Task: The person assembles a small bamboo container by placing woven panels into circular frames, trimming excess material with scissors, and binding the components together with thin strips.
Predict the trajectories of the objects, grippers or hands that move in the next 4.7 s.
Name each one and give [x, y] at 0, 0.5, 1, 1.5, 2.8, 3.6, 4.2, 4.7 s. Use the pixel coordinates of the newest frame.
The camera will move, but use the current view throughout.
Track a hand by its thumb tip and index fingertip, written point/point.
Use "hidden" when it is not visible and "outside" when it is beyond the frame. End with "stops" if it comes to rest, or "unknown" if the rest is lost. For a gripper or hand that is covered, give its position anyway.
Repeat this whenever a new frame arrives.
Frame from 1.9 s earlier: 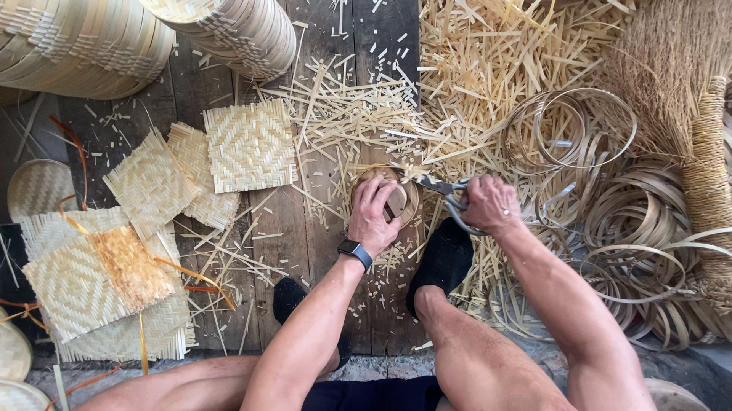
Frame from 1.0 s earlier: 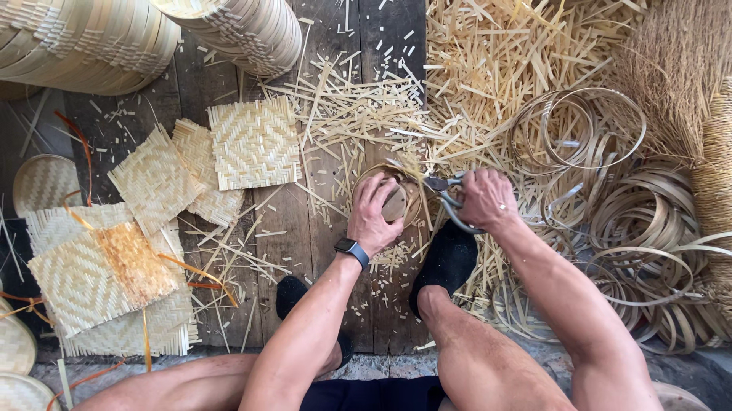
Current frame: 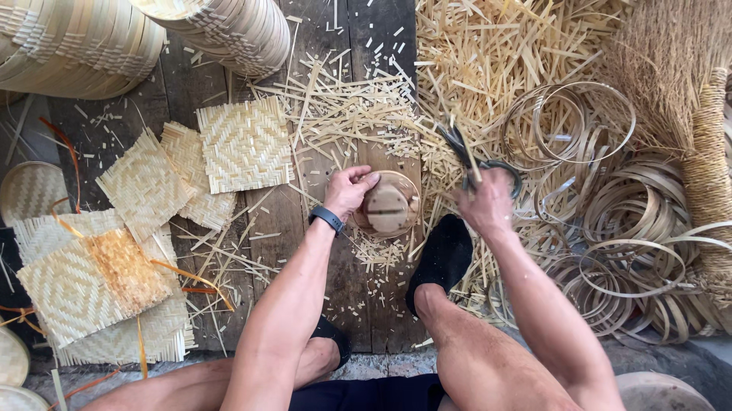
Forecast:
small round woven bamboo tray: [387, 203] [395, 216] [390, 200] [388, 205] [388, 208] [393, 209] [407, 188] [407, 185]
round wooden mold: [387, 207] [395, 222] [388, 197] [389, 204] [388, 214] [385, 216] [400, 193] [401, 190]
left hand: [378, 177]/[370, 169] [391, 190]/[389, 183] [361, 207]/[368, 206] [367, 225]/[372, 217] [378, 193]/[381, 177] [391, 180]/[391, 174] [388, 170]/[389, 165] [387, 162]/[390, 160]
right hand: [457, 193]/[472, 180] [418, 203]/[421, 195] [423, 202]/[424, 202] [417, 202]/[422, 207] [377, 245]/[395, 197] [374, 246]/[396, 197] [385, 218]/[424, 192] [386, 212]/[426, 191]

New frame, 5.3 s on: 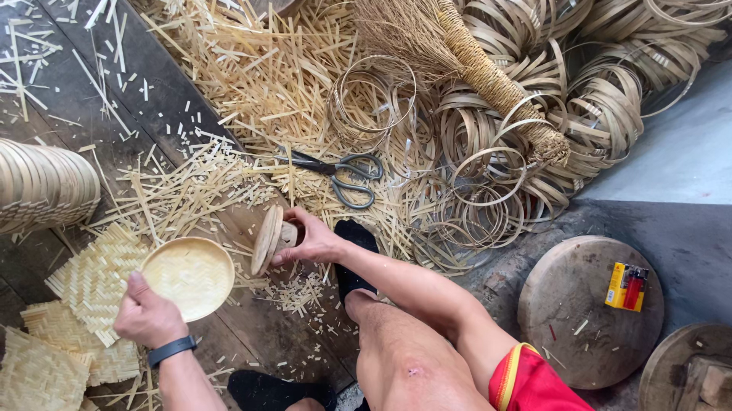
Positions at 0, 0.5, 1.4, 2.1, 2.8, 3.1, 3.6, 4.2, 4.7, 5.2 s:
small round woven bamboo tray: [188, 279] [224, 276] [272, 256] [271, 255] [26, 169] outside outside outside hidden hidden
round wooden mold: [272, 240] [276, 252] hidden hidden [224, 284] stops
square woven bamboo panel: [101, 280] [101, 280] [101, 280] [101, 280] [101, 280] [101, 280] [101, 280] [103, 288] [257, 263] [269, 260]
left hand: [130, 275]/[161, 296] [173, 267]/[188, 271] [239, 275]/[234, 269] [226, 299]/[218, 299] [35, 229]/[44, 231] outside outside [131, 317]/[123, 305] [279, 308]/[274, 295] [252, 285]/[240, 284]
right hand: [276, 262]/[280, 217] [291, 243]/[294, 230] [285, 236]/[287, 224] [300, 236]/[302, 239] [305, 253]/[309, 250] [304, 252]/[307, 248] [303, 253]/[307, 249] [304, 251]/[308, 248] [298, 241]/[302, 241] [295, 247]/[300, 241]

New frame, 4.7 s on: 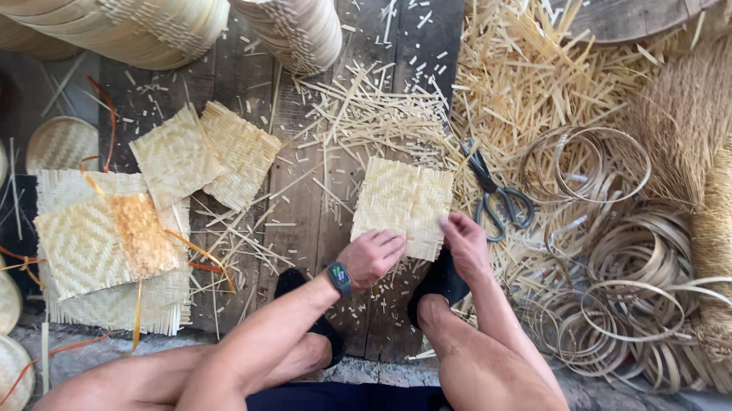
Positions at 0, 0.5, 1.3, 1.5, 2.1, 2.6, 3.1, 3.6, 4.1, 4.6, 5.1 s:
square woven bamboo panel: [403, 207] [407, 211] [427, 216] [418, 209] [403, 207] [404, 205] [406, 203] [409, 203] [410, 202] [409, 200] [402, 210]
bunch of thin bamboo hoops: [600, 329] [600, 329] [600, 329] [600, 329] [600, 329] [597, 324] [611, 319] [615, 286] [572, 266] stops
coil of bamboo strips: hidden hidden hidden hidden hidden [663, 315] [659, 336] [660, 309] outside outside outside
left hand: [398, 256]/[403, 244] [378, 218]/[368, 208] [408, 257]/[410, 250] [393, 228]/[386, 231] [375, 218]/[367, 202] [376, 213]/[367, 200] [379, 210]/[370, 197] [382, 210]/[372, 197] [383, 210]/[373, 198] [382, 208]/[364, 187] [459, 221]/[464, 213]
right hand: [441, 219]/[440, 221] [437, 221]/[442, 219] [416, 251]/[412, 227] [412, 247]/[408, 223] [512, 298]/[556, 291] [535, 338]/[587, 347] [613, 342]/[626, 353] outside/[716, 336] outside [655, 306]/[667, 312] [565, 318]/[573, 319]

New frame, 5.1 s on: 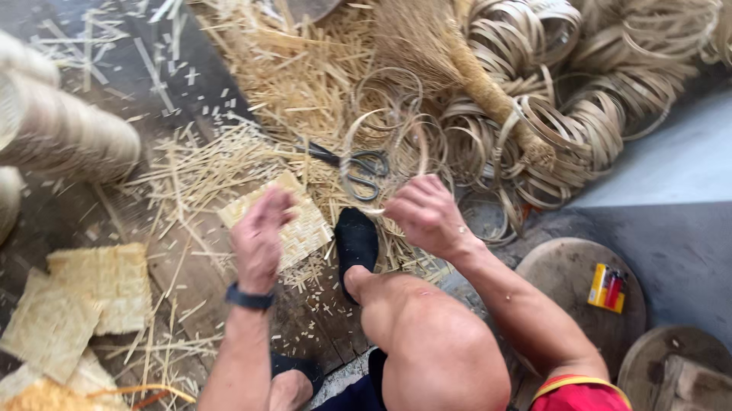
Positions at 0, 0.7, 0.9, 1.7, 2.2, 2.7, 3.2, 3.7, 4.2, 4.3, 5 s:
single bamboo rim hoop: [384, 160] [295, 298] [294, 299] [220, 253] [239, 265] [244, 265] [238, 258] [247, 247] [261, 239] stops
left hand: [274, 203]/[283, 195] [202, 228]/[250, 275] [187, 239]/[233, 281] [114, 310]/[231, 240] [171, 258]/[206, 254] [189, 244]/[192, 265] [179, 241]/[188, 265] [185, 247]/[193, 250] [235, 250]/[226, 250] stops
right hand: [392, 213]/[393, 210] [258, 277]/[236, 275] [245, 278]/[231, 271] [234, 239]/[237, 201] [247, 209]/[246, 224] [238, 208]/[273, 224] [242, 202]/[275, 223] [267, 220]/[273, 218] [285, 218]/[286, 207] stops

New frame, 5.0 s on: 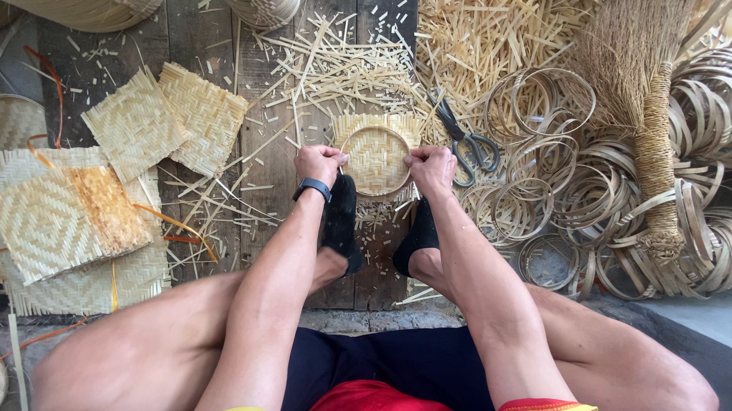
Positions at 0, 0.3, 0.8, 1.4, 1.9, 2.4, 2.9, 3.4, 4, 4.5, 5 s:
square woven bamboo panel: [376, 158] [376, 158] [376, 158] [388, 150] [385, 144] [388, 144] [387, 148] [385, 153] [374, 147] [377, 149] [403, 168]
single bamboo rim hoop: [375, 161] [376, 162] [376, 163] [385, 162] [382, 158] [383, 157] [382, 160] [381, 163] [375, 161] [378, 159] [396, 171]
left hand: [345, 157]/[337, 154] [345, 157]/[337, 154] [344, 160]/[337, 157] [387, 128]/[387, 126] [386, 118]/[386, 122] [389, 118]/[386, 120] [390, 122]/[380, 135] [387, 123]/[379, 132] [352, 142]/[344, 140] [353, 146]/[347, 144] [398, 178]/[402, 168]
right hand: [408, 160]/[414, 153] [408, 159]/[415, 154] [409, 160]/[413, 155] [374, 192]/[373, 203] [408, 135]/[414, 140] [409, 135]/[415, 142] [404, 132]/[407, 138] [408, 146]/[409, 142] [357, 127]/[373, 129] [385, 90]/[391, 97] [493, 176]/[503, 173]

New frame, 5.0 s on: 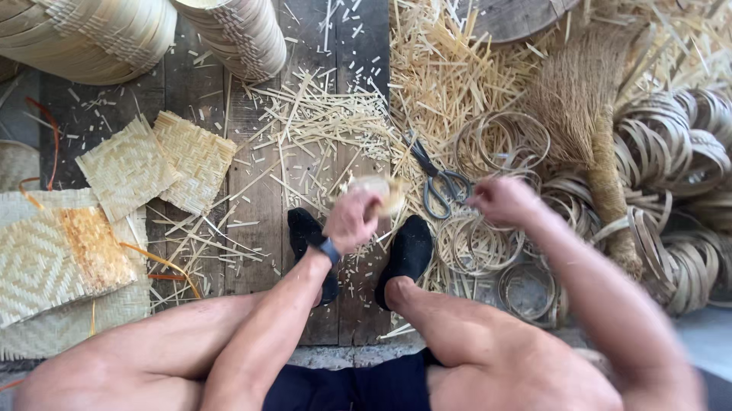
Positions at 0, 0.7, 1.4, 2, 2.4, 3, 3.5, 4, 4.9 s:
metal scissors: [432, 174] [439, 186] [444, 178] [435, 179] [411, 191] [419, 187] [428, 184] [424, 183] [421, 180]
round wooden mold: [373, 205] [358, 185] [358, 178] [360, 182] [359, 177] [369, 172] [372, 178] stops
square woven bamboo panel: [375, 196] [361, 181] [360, 176] [361, 180] [360, 176] [368, 172] [369, 176] stops
single bamboo rim hoop: [375, 199] [360, 183] [358, 177] [359, 180] [358, 176] [367, 173] [368, 177] stops
left hand: [377, 205]/[380, 196] [375, 204]/[358, 162] [371, 198]/[359, 163] [368, 199]/[363, 169] [368, 202]/[364, 177] [389, 188]/[354, 155] [380, 199]/[368, 157] [379, 203]/[362, 158] [377, 204]/[370, 167]
right hand: [467, 201]/[478, 198] [439, 212]/[448, 210] [426, 186]/[422, 200] [418, 189]/[425, 206] [399, 201]/[408, 220] [428, 200]/[446, 196] [437, 190]/[453, 188] [436, 189]/[451, 183] [440, 184]/[449, 177]

